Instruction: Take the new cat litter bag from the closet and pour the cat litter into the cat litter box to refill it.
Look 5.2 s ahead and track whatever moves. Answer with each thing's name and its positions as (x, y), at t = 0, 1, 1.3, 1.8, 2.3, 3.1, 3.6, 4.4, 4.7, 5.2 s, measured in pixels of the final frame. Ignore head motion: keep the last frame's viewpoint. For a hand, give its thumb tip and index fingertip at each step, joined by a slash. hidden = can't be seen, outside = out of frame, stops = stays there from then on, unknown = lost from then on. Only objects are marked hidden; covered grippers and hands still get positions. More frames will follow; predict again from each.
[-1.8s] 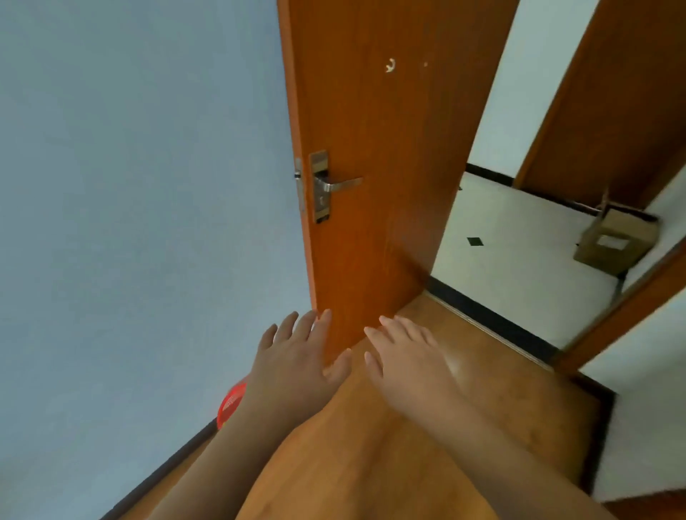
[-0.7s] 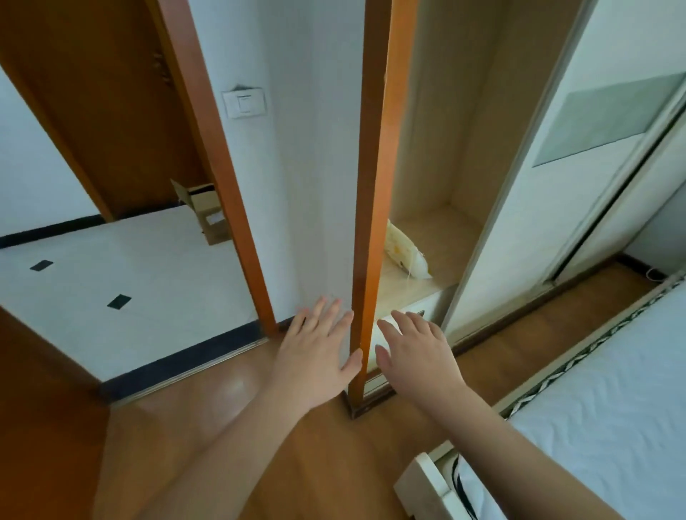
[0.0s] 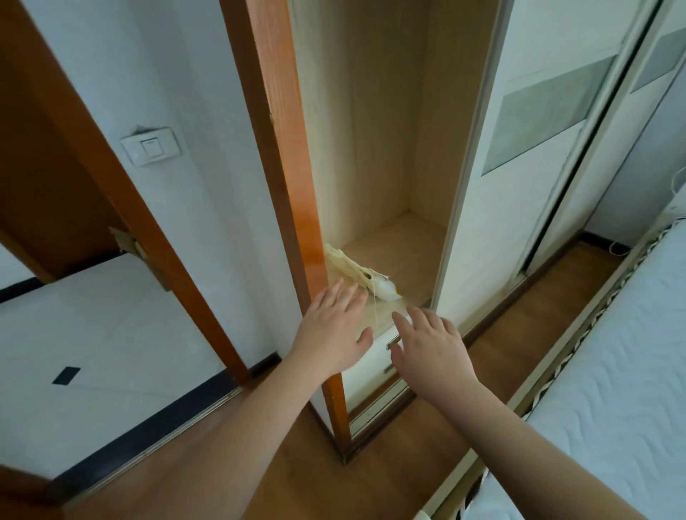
cream and yellow cat litter bag: (359, 276) (359, 276) (359, 276) (355, 271) (381, 323) (519, 374) (586, 485) hidden hidden hidden
left hand: (374, 322)/(369, 283) (360, 262)/(349, 238) (355, 271)/(345, 247) (364, 270)/(353, 249) (388, 286)/(377, 248) (590, 350)/(572, 337) outside unknown
right hand: (389, 340)/(393, 309) (373, 269)/(374, 247) (357, 273)/(360, 258) (386, 265)/(378, 265) (438, 271)/(427, 270) (685, 350)/(662, 357) outside unknown

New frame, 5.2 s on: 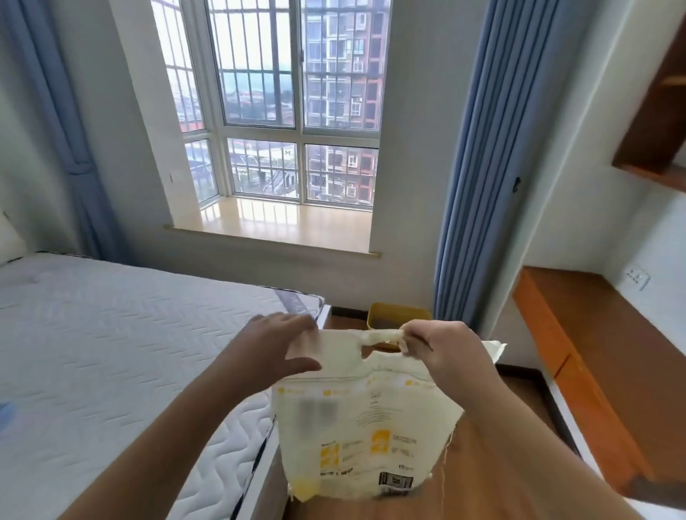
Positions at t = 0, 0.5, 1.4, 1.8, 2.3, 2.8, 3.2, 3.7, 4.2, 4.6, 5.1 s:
cream and yellow cat litter bag: (367, 413) (430, 306) (431, 247) (419, 225) (416, 214) (413, 228) (406, 243) (392, 270) (385, 292) stops
left hand: (324, 358)/(316, 332) (409, 267)/(396, 266) (419, 221)/(415, 220) (402, 232)/(399, 231) (400, 222)/(398, 227) (397, 234)/(402, 232) (394, 254)/(392, 252) (367, 288)/(368, 288) (361, 297)/(362, 298) (367, 295)/(365, 297) (362, 307)/(359, 305)
right hand: (401, 340)/(398, 348) (467, 277)/(464, 283) (436, 227)/(429, 226) (427, 205)/(420, 204) (420, 191)/(418, 187) (405, 223)/(403, 223) (401, 236)/(399, 239) (393, 256)/(392, 257) (383, 282)/(382, 279) stops

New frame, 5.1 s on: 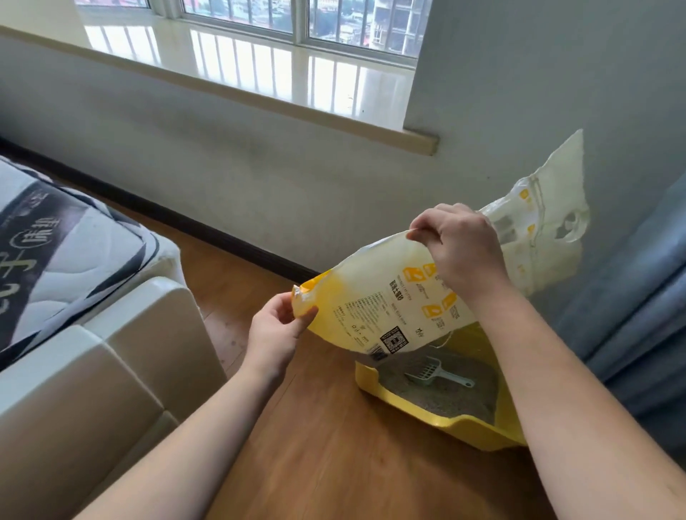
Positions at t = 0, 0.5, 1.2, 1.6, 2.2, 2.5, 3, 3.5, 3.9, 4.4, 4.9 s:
cream and yellow cat litter bag: (429, 287) (407, 308) (399, 323) (396, 325) (383, 322) (386, 321) (386, 321) (407, 325) (431, 320) (449, 312) (409, 302)
left hand: (318, 307)/(309, 295) (309, 289)/(303, 286) (326, 288)/(318, 281) (334, 275)/(326, 269) (329, 266)/(322, 255) (330, 265)/(323, 255) (340, 260)/(333, 249) (364, 259)/(361, 251) (383, 260)/(378, 252) (402, 257)/(397, 250) (369, 250)/(364, 244)
right hand: (409, 229)/(412, 231) (416, 248)/(418, 249) (433, 275)/(434, 273) (440, 274)/(440, 274) (429, 276)/(429, 279) (431, 276)/(430, 279) (436, 281)/(435, 284) (462, 286)/(457, 287) (485, 278)/(482, 278) (499, 269)/(496, 270) (451, 264)/(449, 265)

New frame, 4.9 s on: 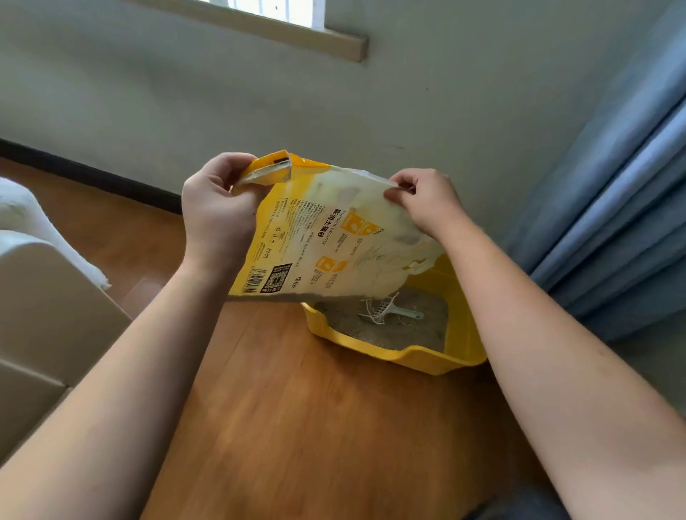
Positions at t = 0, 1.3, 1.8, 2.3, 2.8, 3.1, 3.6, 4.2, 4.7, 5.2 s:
cream and yellow cat litter bag: (338, 236) (325, 228) (343, 237) (355, 244) (349, 253) (354, 258) (356, 239) (344, 213) (353, 218) outside
left hand: (276, 175)/(270, 167) (248, 166)/(237, 158) (246, 180)/(231, 170) (237, 228)/(234, 205) (342, 229)/(337, 201) (368, 192)/(353, 210) (347, 186)/(345, 200) (290, 180)/(292, 199) (288, 208)/(290, 217) outside
right hand: (385, 190)/(384, 192) (376, 175)/(375, 174) (415, 197)/(417, 198) (409, 183)/(408, 186) (379, 176)/(378, 177) (374, 176)/(372, 174) (457, 220)/(469, 174) (468, 170)/(477, 182) (470, 148)/(487, 154) outside

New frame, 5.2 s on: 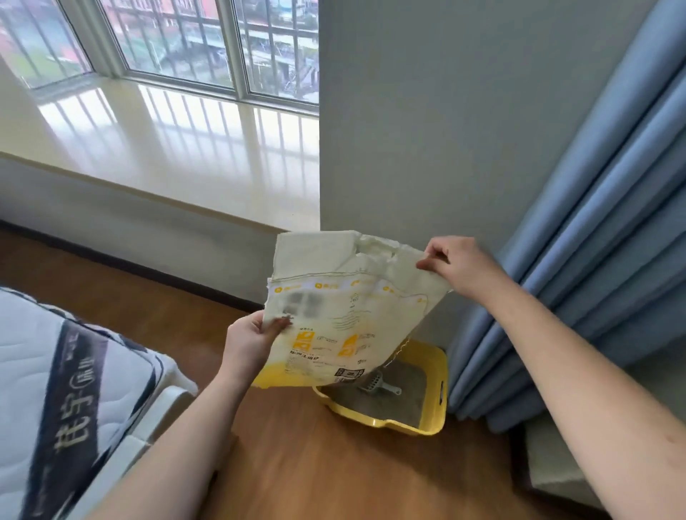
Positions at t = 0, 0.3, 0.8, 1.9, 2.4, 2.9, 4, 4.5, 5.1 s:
cream and yellow cat litter bag: (345, 311) (338, 251) (304, 89) hidden hidden hidden hidden hidden hidden
left hand: (288, 317)/(287, 327) (266, 246)/(264, 260) outside unknown
right hand: (414, 262)/(432, 269) (447, 128)/(456, 139) outside unknown

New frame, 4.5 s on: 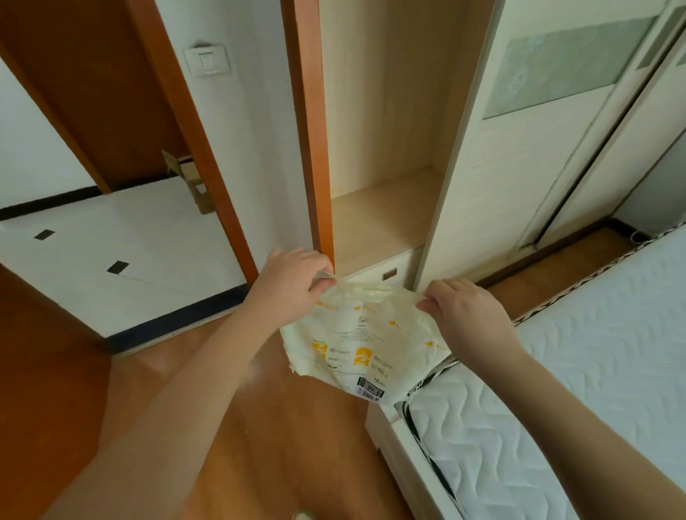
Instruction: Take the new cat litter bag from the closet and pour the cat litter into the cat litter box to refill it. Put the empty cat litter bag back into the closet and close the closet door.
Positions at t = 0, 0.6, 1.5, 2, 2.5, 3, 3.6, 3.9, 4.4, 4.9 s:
cream and yellow cat litter bag: (362, 338) (394, 254) (392, 221) (385, 200) (379, 188) (374, 186) (340, 190) (345, 196) stops
left hand: (336, 273)/(331, 272) (380, 176)/(376, 180) (379, 157)/(380, 156) (379, 149)/(381, 146) (376, 132)/(380, 130) (378, 140)/(373, 138) (385, 157)/(379, 164) (388, 173)/(382, 182) (393, 182)/(397, 185) (415, 215)/(428, 212)
right hand: (421, 303)/(435, 308) (431, 203)/(436, 212) (417, 180)/(424, 178) (413, 177)/(413, 166) (403, 148)/(397, 152) (395, 171)/(397, 165) (401, 171)/(400, 167) (399, 179)/(400, 175) (402, 209)/(408, 206) (429, 241)/(438, 238)

